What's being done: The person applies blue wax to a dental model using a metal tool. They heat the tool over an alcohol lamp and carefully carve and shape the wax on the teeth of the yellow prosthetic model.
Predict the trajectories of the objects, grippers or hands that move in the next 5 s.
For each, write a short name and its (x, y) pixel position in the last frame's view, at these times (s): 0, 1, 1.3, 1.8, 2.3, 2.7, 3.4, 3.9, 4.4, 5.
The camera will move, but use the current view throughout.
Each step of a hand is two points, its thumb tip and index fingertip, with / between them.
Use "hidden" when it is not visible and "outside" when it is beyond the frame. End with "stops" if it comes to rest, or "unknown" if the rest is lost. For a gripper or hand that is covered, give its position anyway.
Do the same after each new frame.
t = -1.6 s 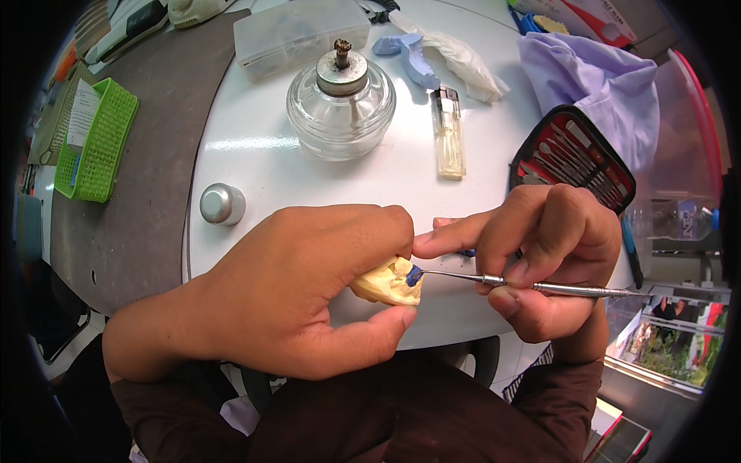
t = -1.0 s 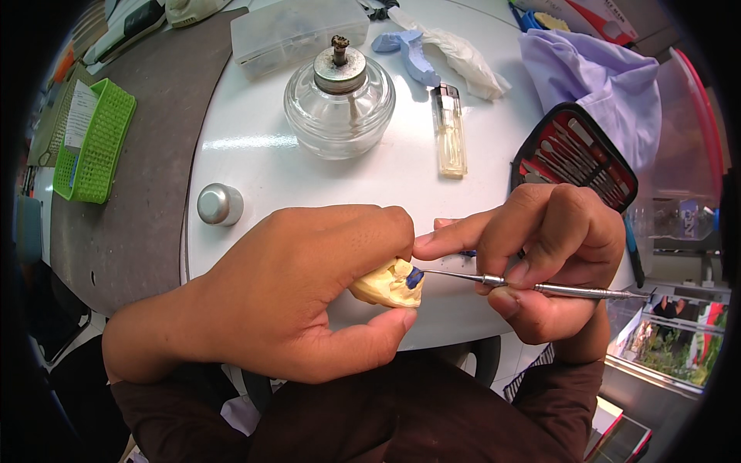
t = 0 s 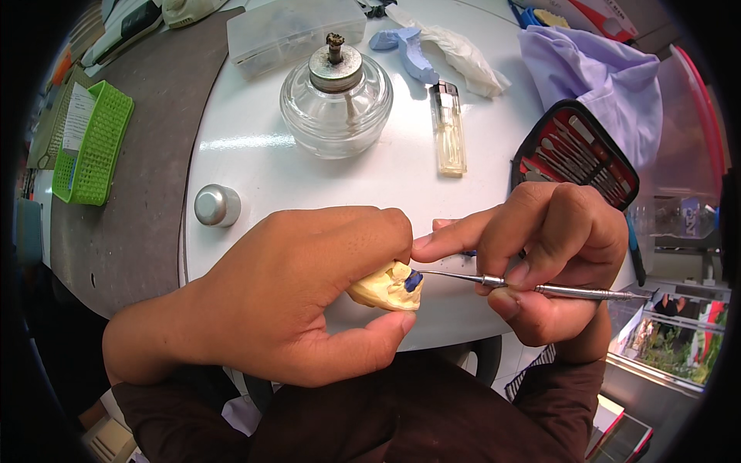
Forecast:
yellow dental model with blue wax tooth: (387, 288) (402, 279) (407, 273) (407, 273) (407, 270) (407, 270) (403, 272) (402, 274) (405, 277) (395, 277)
metal wax carving tool: (533, 287) (510, 137) (492, 124) (487, 127) (484, 128) (487, 125) (579, 212) (576, 218) (576, 219) (552, 279)
left hand: (398, 333)/(374, 284) (407, 324)/(396, 275) (409, 318)/(401, 271) (406, 317)/(399, 270) (404, 313)/(396, 270) (406, 314)/(397, 271) (395, 316)/(386, 268) (400, 319)/(389, 272) (402, 321)/(398, 273) (409, 320)/(402, 268)
right hand: (487, 302)/(535, 276) (541, 164)/(507, 102) (513, 172)/(486, 89) (503, 177)/(472, 89) (503, 178)/(469, 90) (505, 177)/(474, 89) (554, 208)/(604, 199) (533, 231)/(576, 214) (587, 220)/(587, 202) (511, 301)/(576, 257)

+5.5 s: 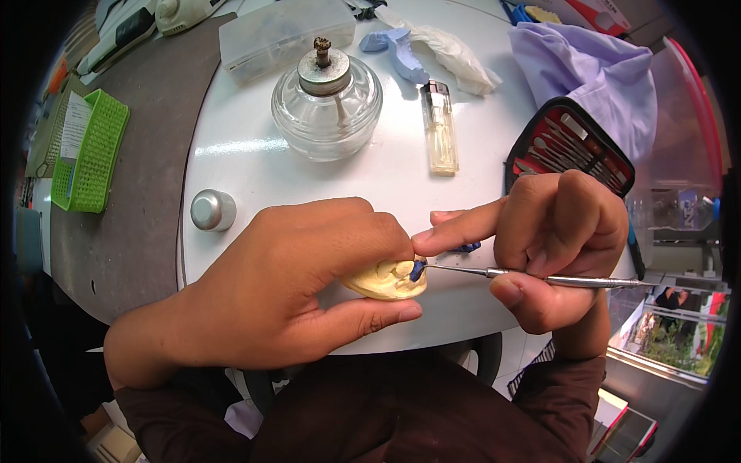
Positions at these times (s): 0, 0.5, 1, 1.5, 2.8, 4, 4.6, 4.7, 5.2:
yellow dental model with blue wax tooth: (388, 279) (390, 277) (392, 277) (395, 277) (395, 259) (361, 250) (367, 258) (369, 259) (357, 263)
metal wax carving tool: (538, 278) (537, 279) (534, 275) (535, 273) (536, 152) (551, 160) (485, 128) (465, 124) (466, 133)
left hand: (403, 322)/(397, 268) (403, 323)/(398, 265) (404, 329)/(393, 270) (406, 337)/(395, 272) (384, 305)/(381, 257) (389, 316)/(384, 227) (401, 328)/(396, 252) (399, 331)/(395, 258) (407, 333)/(382, 277)
right hand: (489, 291)/(554, 254) (490, 289)/(553, 257) (488, 285)/(552, 252) (488, 282)/(553, 248) (581, 187)/(505, 143) (600, 180)/(521, 156) (478, 163)/(461, 90) (462, 163)/(439, 88) (462, 167)/(441, 98)

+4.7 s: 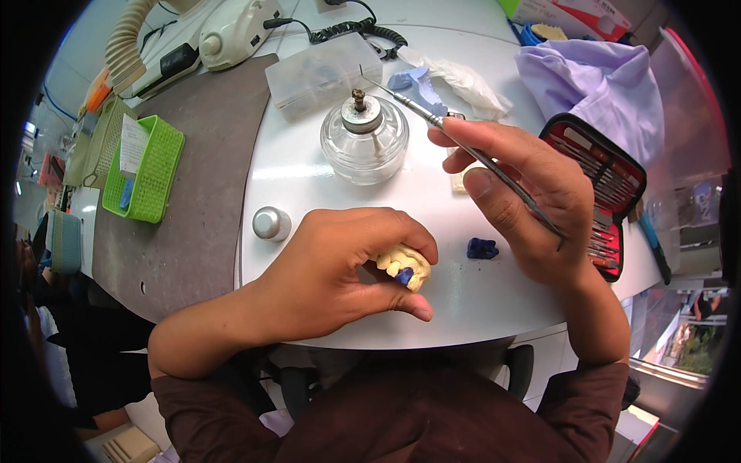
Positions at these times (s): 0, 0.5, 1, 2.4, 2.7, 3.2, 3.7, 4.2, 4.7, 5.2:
yellow dental model with blue wax tooth: (403, 265) (392, 267) (392, 266) (398, 265) (397, 279) (406, 272) stops
metal wax carving tool: (472, 150) (474, 157) (472, 161) (524, 321) (528, 351) (487, 345) (489, 341) (478, 347) (470, 351) (465, 353)
left hand: (427, 326)/(424, 263) (433, 325)/(413, 279) (429, 321)/(410, 274) (426, 321)/(418, 272) (428, 323)/(421, 279) (429, 303)/(442, 265) (437, 305)/(441, 274) (438, 303)/(445, 266) (435, 301)/(445, 264) (434, 297)/(443, 260)
right hand: (473, 182)/(450, 123) (473, 185)/(452, 130) (471, 187)/(450, 133) (506, 302)/(527, 314) (489, 350)/(521, 342) (445, 330)/(507, 332) (448, 329)/(503, 329) (434, 334)/(492, 342) (424, 337)/(482, 344) (420, 341)/(474, 346)

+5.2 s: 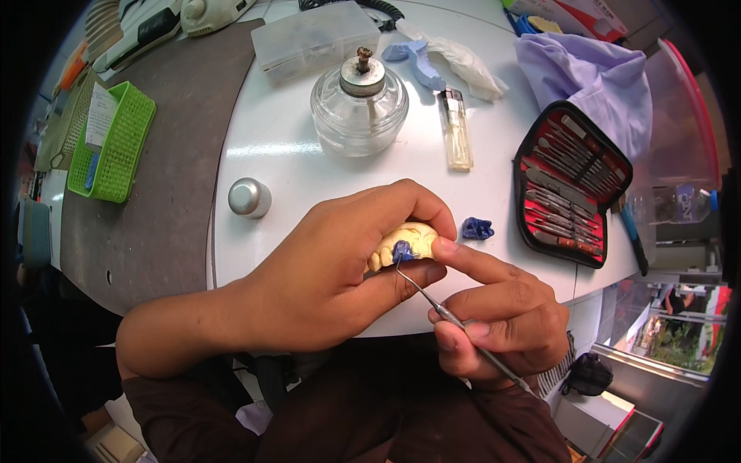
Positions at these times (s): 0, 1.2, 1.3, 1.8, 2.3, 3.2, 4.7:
yellow dental model with blue wax tooth: (402, 245) (408, 251) (408, 250) (409, 254) (411, 258) (375, 221) (215, 35)
metal wax carving tool: (469, 338) (468, 340) (467, 339) (468, 340) (471, 338) (583, 137) (543, 120)
left hand: (434, 278)/(443, 238) (413, 266)/(440, 232) (411, 265)/(440, 232) (409, 264)/(440, 232) (408, 260)/(442, 232) (351, 249)/(411, 204) (249, 65)/outside
right hand: (417, 326)/(481, 330) (418, 329)/(478, 333) (417, 329)/(479, 333) (417, 332)/(479, 335) (422, 331)/(484, 333) (510, 98)/(523, 81) (343, 168)/(355, 64)

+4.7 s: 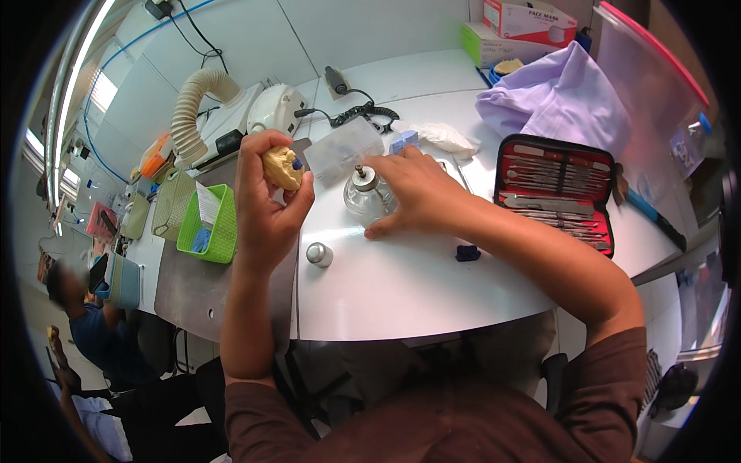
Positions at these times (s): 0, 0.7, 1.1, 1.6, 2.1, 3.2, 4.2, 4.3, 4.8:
yellow dental model with blue wax tooth: (282, 168) (317, 190) (328, 196) (305, 188) (320, 194) (259, 206) (375, 260) (380, 259) (396, 263)
metal wax carving tool: (462, 176) (462, 176) (462, 176) (462, 176) (462, 176) (462, 176) (458, 185) (460, 188) (467, 148)
glass alcohol lamp: (370, 197) (381, 215) (380, 220) (390, 208) (385, 222) (373, 206) (362, 198) stops
left hand: (304, 181)/(285, 143) (318, 186)/(331, 159) (331, 190)/(346, 163) (340, 201)/(310, 155) (322, 192)/(334, 158) (305, 205)/(251, 144) (384, 292)/(406, 258) (384, 292)/(408, 257) (398, 294)/(413, 253)
right hand: (376, 234)/(370, 164) (394, 235)/(388, 186) (394, 241)/(393, 198) (400, 232)/(407, 190) (400, 244)/(408, 205) (380, 245)/(375, 173) (466, 195)/(468, 164) (463, 189)/(465, 160) (483, 121)/(468, 95)

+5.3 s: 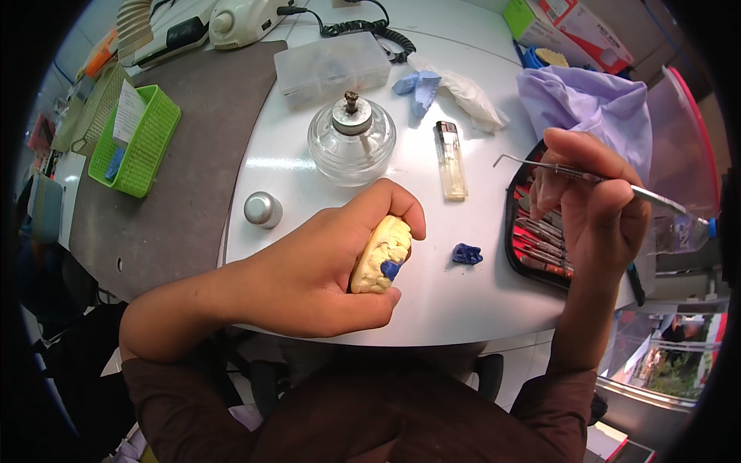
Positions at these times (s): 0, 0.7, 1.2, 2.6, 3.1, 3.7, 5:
yellow dental model with blue wax tooth: (381, 255) (380, 270) (385, 273) (382, 258) (382, 256) (386, 276) (389, 284)
metal wax carving tool: (602, 182) (508, 321) (504, 322) (545, 129) (587, 189) (509, 318) (507, 318)
left hand: (389, 304)/(412, 241) (381, 306)/(412, 251) (403, 319)/(412, 250) (393, 316)/(402, 244) (396, 307)/(395, 239) (394, 326)/(404, 252) (398, 336)/(406, 255)
right hand: (618, 204)/(549, 118) (441, 315)/(500, 309) (438, 316)/(495, 309) (520, 141)/(515, 122) (584, 179)/(603, 167) (441, 309)/(497, 302) (437, 311)/(497, 306)

